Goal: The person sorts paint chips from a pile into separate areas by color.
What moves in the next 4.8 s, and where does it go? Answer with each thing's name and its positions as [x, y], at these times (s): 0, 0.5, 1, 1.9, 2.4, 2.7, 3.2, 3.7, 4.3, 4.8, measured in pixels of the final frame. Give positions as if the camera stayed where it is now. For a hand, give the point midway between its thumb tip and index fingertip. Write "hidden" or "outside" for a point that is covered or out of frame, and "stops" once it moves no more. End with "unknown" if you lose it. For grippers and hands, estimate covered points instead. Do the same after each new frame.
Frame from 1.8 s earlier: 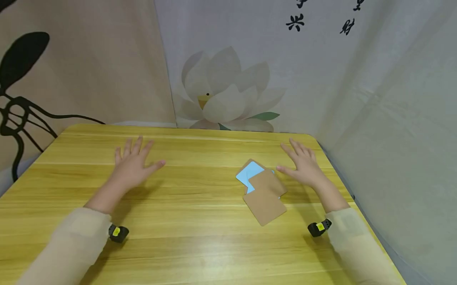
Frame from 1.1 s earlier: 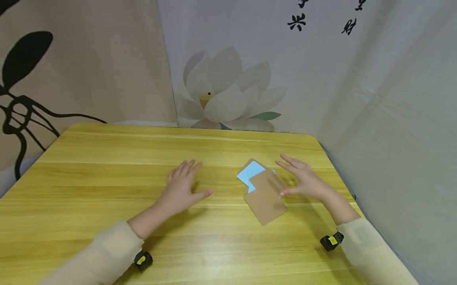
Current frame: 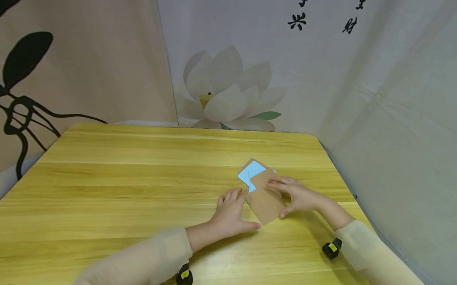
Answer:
brown square paint chip: [266, 206] [267, 205] [268, 206] [269, 207] [270, 207] [269, 207] [257, 199] [235, 185] [210, 176] [202, 172]
left hand: [250, 206] [256, 210] [255, 210] [256, 210] [256, 211] [255, 211] [243, 201] [223, 188] [200, 178] [192, 173]
right hand: [269, 200] [268, 201] [268, 202] [269, 203] [269, 204] [269, 204] [258, 195] [236, 182] [213, 175] [206, 171]

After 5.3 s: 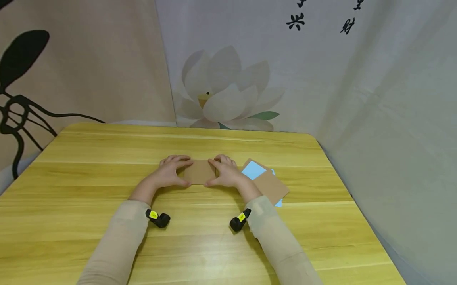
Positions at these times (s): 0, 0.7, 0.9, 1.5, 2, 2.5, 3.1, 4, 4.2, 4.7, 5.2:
brown square paint chip: [271, 187] [271, 187] [271, 187] [271, 187] [271, 187] [271, 189] [273, 189] [274, 189] [270, 186] [253, 181] [229, 176]
left hand: [188, 172] [190, 169] [195, 167] [229, 179] [249, 185] [262, 191] [263, 193] [261, 192] [258, 189] [241, 182] [218, 177]
right hand: [202, 171] [204, 172] [211, 174] [243, 180] [266, 183] [270, 184] [268, 187] [270, 187] [268, 185] [251, 180] [228, 176]

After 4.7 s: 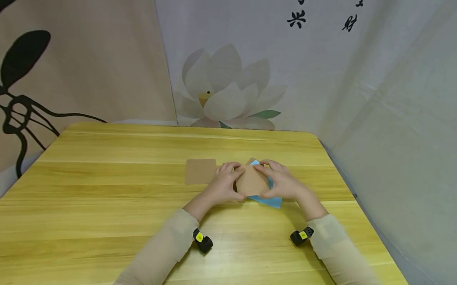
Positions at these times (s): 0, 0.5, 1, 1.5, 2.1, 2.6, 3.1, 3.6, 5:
brown square paint chip: [252, 180] [228, 176] [210, 172] [203, 170] stops
light blue square paint chip: [270, 200] [270, 200] [270, 200] [270, 200] [270, 200] [270, 200] [270, 200] [270, 200] [266, 189]
left hand: [241, 182] [219, 177] [200, 173] [192, 171] [193, 171] [191, 165] [208, 168] [232, 176] [255, 188]
right hand: [251, 179] [229, 175] [211, 171] [202, 169] [203, 170] [208, 166] [226, 168] [252, 178] [268, 189]

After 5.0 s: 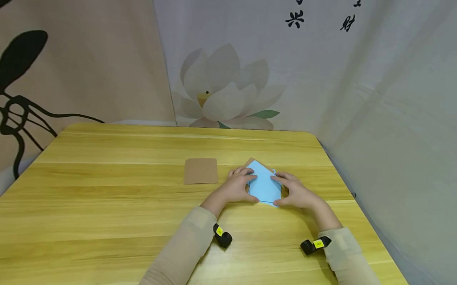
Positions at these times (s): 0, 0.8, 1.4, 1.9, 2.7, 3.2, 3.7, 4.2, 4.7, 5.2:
light blue square paint chip: [265, 189] [261, 187] [239, 193] [215, 200] [198, 206] [199, 206] [203, 212] stops
left hand: [254, 188] [248, 187] [227, 194] [204, 202] [186, 208] [187, 209] [194, 202] [225, 194] [247, 190] [256, 188]
right hand: [267, 189] [262, 188] [242, 194] [219, 201] [202, 208] [203, 207] [217, 201] [248, 194] [265, 191] [267, 192]

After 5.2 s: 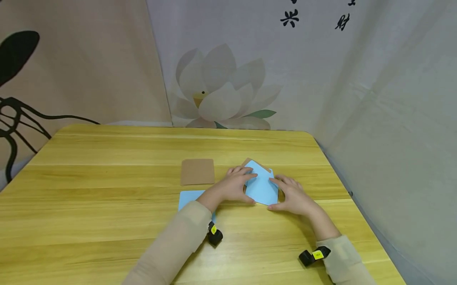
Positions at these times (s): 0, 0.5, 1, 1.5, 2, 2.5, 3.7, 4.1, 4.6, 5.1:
light blue square paint chip: [262, 189] [262, 190] [261, 189] [250, 190] [225, 192] [203, 199] [194, 209] [194, 210] [203, 207] [203, 207]
left hand: [253, 188] [254, 189] [252, 188] [241, 190] [218, 193] [198, 200] [188, 208] [188, 208] [201, 199] [226, 185]
right hand: [264, 192] [264, 193] [262, 191] [251, 193] [229, 195] [210, 201] [199, 209] [200, 209] [225, 196] [251, 185]

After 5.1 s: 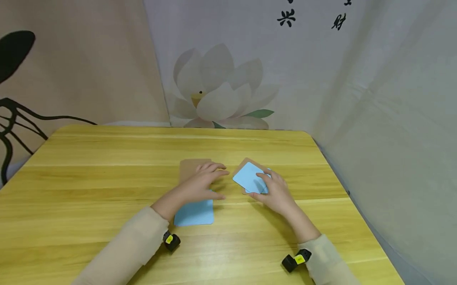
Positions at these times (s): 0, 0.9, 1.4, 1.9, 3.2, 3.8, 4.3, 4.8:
light blue square paint chip: [251, 178] [251, 179] [253, 179] [254, 180] [239, 183] [209, 193] [195, 206] [191, 209]
left hand: [224, 185] [245, 176] [247, 178] [247, 179] [235, 184] [208, 196] [195, 206] [191, 209]
right hand: [249, 184] [254, 182] [255, 183] [254, 183] [241, 187] [214, 197] [200, 207] [196, 210]

